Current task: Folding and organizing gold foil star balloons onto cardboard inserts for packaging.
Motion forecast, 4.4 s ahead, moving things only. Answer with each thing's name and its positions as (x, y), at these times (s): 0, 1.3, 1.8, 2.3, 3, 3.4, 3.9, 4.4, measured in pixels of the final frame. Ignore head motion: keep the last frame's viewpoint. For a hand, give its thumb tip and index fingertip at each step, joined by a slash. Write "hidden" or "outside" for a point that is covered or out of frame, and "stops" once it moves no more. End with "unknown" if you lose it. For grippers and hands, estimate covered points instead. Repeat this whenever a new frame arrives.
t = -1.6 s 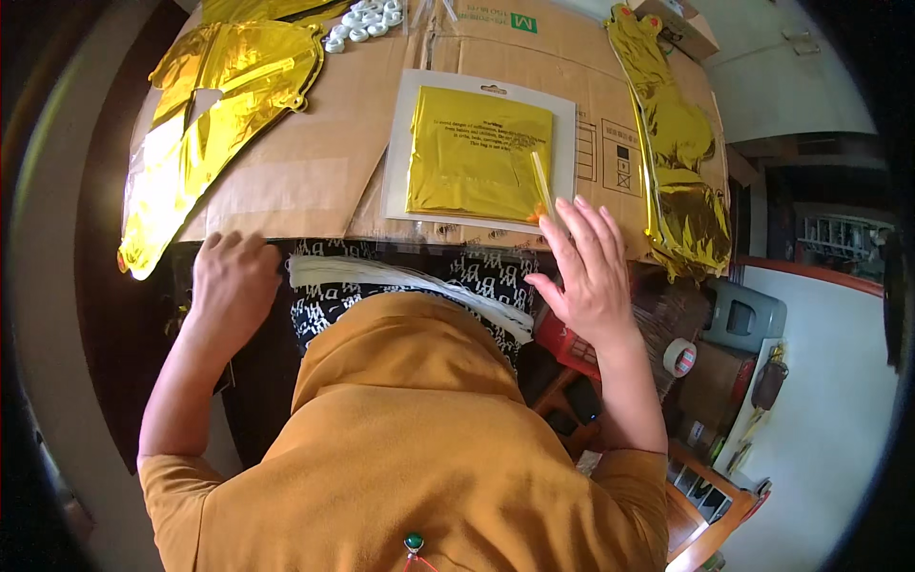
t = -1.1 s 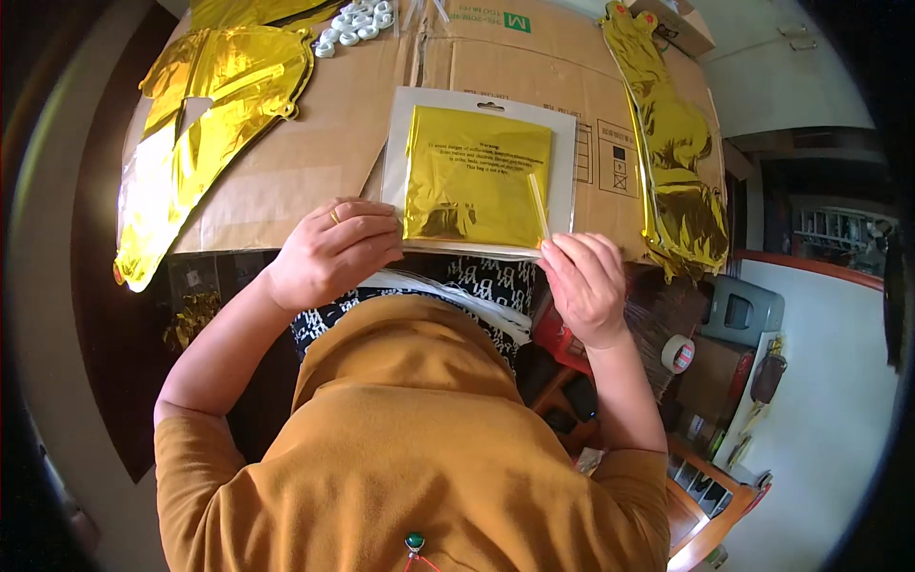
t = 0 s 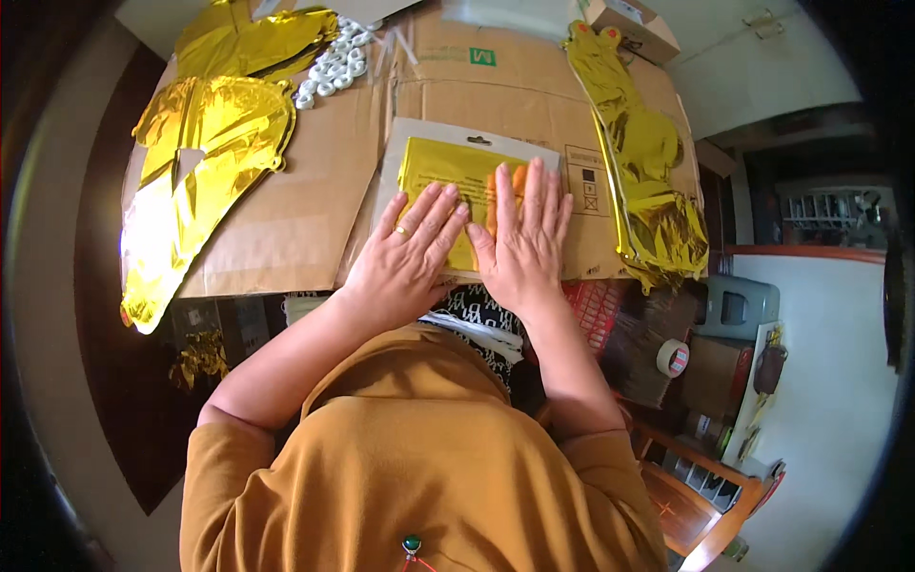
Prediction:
gold foil letter A balloon: (204, 169) (204, 169) (195, 147) (215, 164) (50, 212) (134, 161) (478, 177) (450, 160)
left hand: (447, 284)/(463, 209) (275, 272)/(273, 250) (249, 178)/(249, 167) (223, 136)/(223, 148) unknown
right hand: (471, 224)/(506, 165) (618, 266)/(623, 261) (417, 269)/(417, 258) (254, 159)/(262, 142) (245, 179)/(244, 110) (199, 142)/(215, 107) (551, 94)/(551, 93) (513, 58)/(535, 61)

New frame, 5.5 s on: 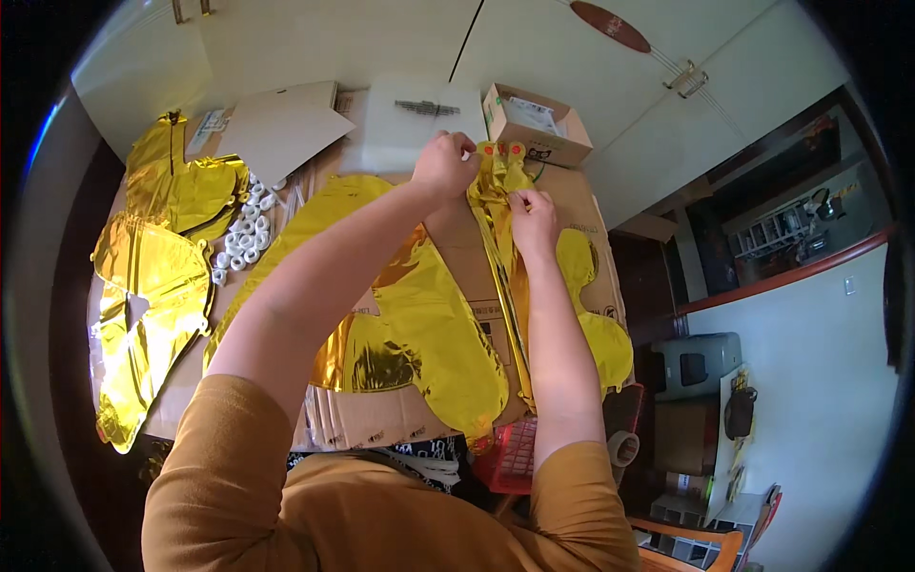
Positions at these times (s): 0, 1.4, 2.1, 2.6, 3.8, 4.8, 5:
gold foil balloon with lobed edge: (566, 265) (537, 268) (722, 389) (770, 417) (387, 311) (413, 296) (413, 289)
left hand: (484, 158)/(467, 153) (516, 243)/(521, 208) (534, 299)/(523, 229) (592, 305)/(582, 231) (352, 196)/(356, 192) (298, 168)/(284, 153) (319, 157)/(308, 153)
right hand: (514, 194)/(517, 195) (540, 190)/(544, 195) (798, 419)/(798, 412) (811, 430)/(814, 407) (382, 134)/(379, 154) (401, 145)/(425, 134) (397, 130)/(418, 119)

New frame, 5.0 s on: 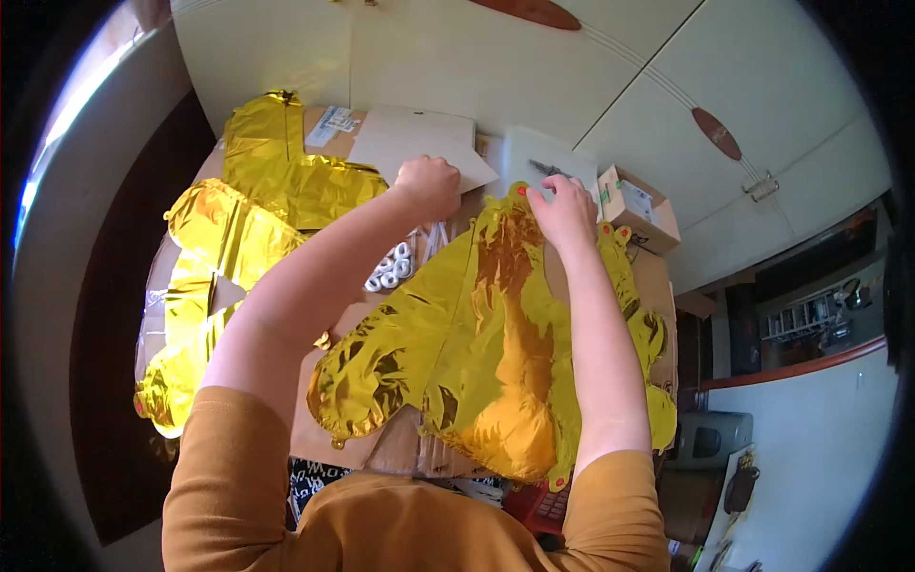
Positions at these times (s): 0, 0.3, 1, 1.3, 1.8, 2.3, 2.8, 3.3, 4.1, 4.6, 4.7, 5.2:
gold foil letter L balloon: (283, 169) (283, 169) (283, 169) (283, 169) (283, 169) (285, 175) (285, 171) (288, 174) (294, 168) (208, 91) (200, 84) (278, 116)
flat cardboard insert: (422, 149) (409, 144) (423, 147) (404, 145) stops
left hand: (455, 195)/(441, 186) (449, 170)/(449, 171) (459, 149)/(453, 130) (426, 173)/(427, 150) (336, 230)/(339, 202) (351, 227)/(355, 213) (344, 197)/(334, 190) (354, 228)/(352, 223) (274, 109)/(274, 107) (190, 13)/outside (202, 1)/outside unknown
right hand: (535, 193)/(551, 186) (550, 204)/(556, 199) (549, 213)/(551, 212) (563, 227)/(569, 222) (397, 185)/(392, 183) (387, 213)/(371, 199) (385, 196)/(380, 189) (378, 192)/(367, 190) (358, 212)/(345, 203) (358, 216)/(338, 205) (359, 214)/(341, 184) (361, 65)/(345, 44)

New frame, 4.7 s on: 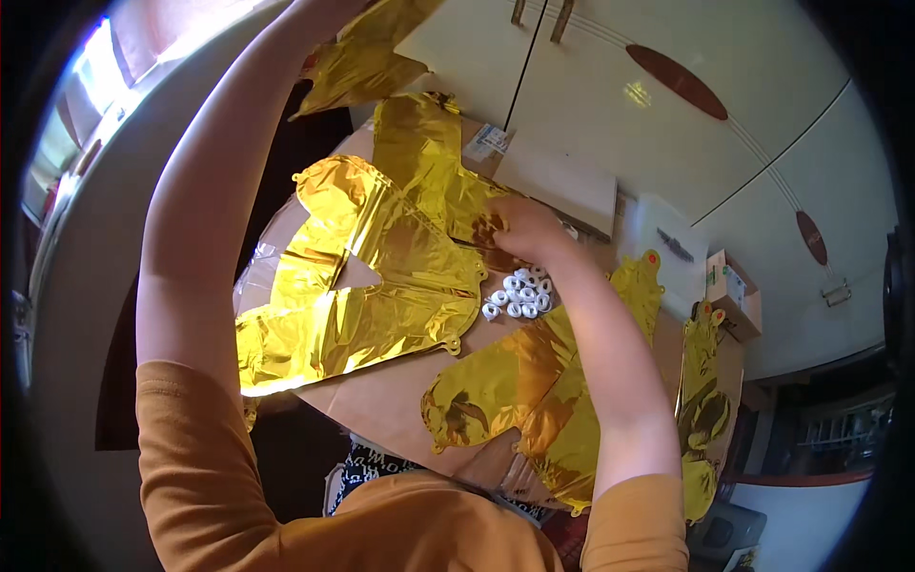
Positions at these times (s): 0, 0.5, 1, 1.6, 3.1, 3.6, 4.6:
gold foil letter L balloon: (365, 57) (498, 134) (681, 521) (743, 432) (576, 417) (586, 423) (580, 426)
left hand: outside outside (598, 433)/(627, 319) (690, 358)/(707, 370) (537, 396)/(558, 373) (535, 416)/(568, 393) (554, 422)/(576, 399)
right hand: (502, 236)/(489, 202) (628, 136)/(609, 105) (771, 514)/(781, 481) (789, 486)/(800, 469) (636, 494)/(637, 485) (568, 536)/(577, 523) (605, 505)/(598, 507)

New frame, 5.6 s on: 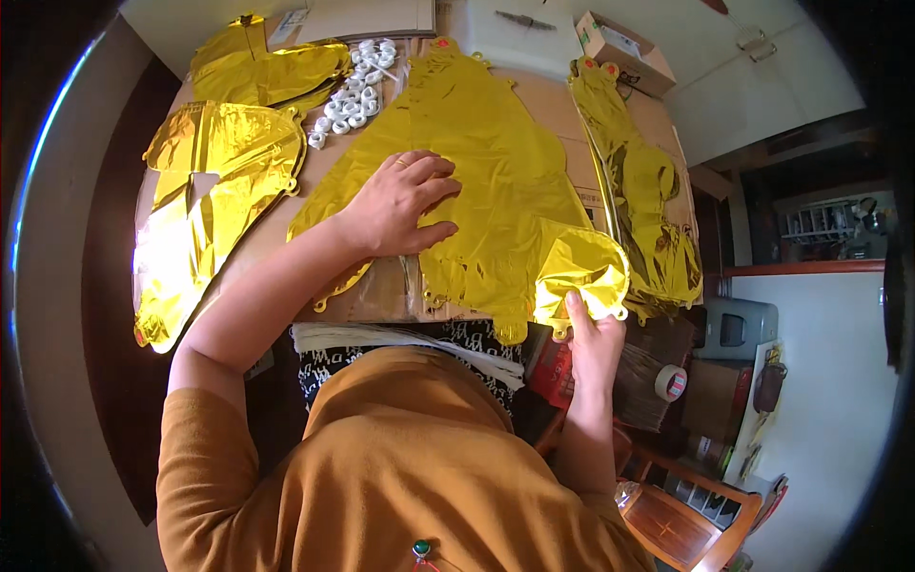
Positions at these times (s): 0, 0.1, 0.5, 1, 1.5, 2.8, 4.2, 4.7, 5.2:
gold foil balloon with lobed edge: (538, 179) (538, 179) (538, 179) (538, 179) (538, 179) (538, 179) (551, 194) (527, 190) (519, 185)
left hand: (445, 226)/(455, 188) (444, 226)/(455, 188) (449, 236)/(464, 190) (446, 217)/(466, 188) (437, 223)/(466, 189) (494, 253)/(517, 232) (478, 191)/(488, 156) (483, 191)/(486, 155) (478, 168)/(475, 140)
right hand: (571, 295)/(569, 293) (572, 294)/(568, 292) (569, 297)/(569, 300) (476, 309)/(483, 294) (526, 274)/(515, 251) (531, 354)/(531, 336) (546, 163)/(560, 161) (538, 155)/(536, 142) (522, 180)/(518, 157)

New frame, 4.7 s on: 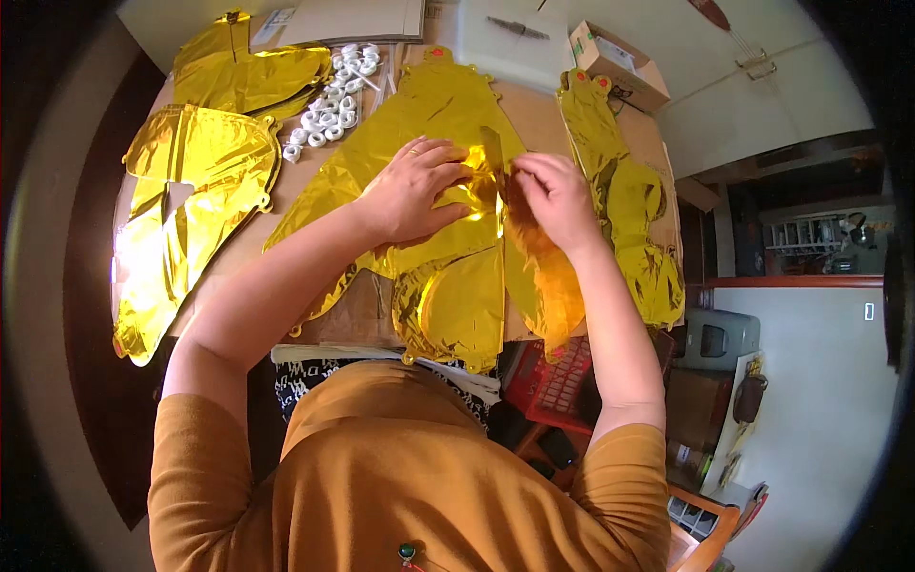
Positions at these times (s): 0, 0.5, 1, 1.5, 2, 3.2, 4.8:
gold foil balloon with lobed edge: (508, 212) (499, 207) (498, 207) (500, 219) (482, 207) (479, 231) (504, 227)
left hand: (462, 209)/(467, 171) (457, 187)/(456, 157) (475, 161)/(491, 141) (476, 155)/(492, 135) (351, 226)/(359, 185) (355, 251)/(362, 209) (461, 277)/(470, 202)
right hand: (521, 173)/(520, 159) (503, 198)/(501, 174) (509, 206)/(498, 178) (517, 229)/(499, 202) (484, 201)/(481, 167) (490, 213)/(487, 176) (589, 330)/(598, 344)

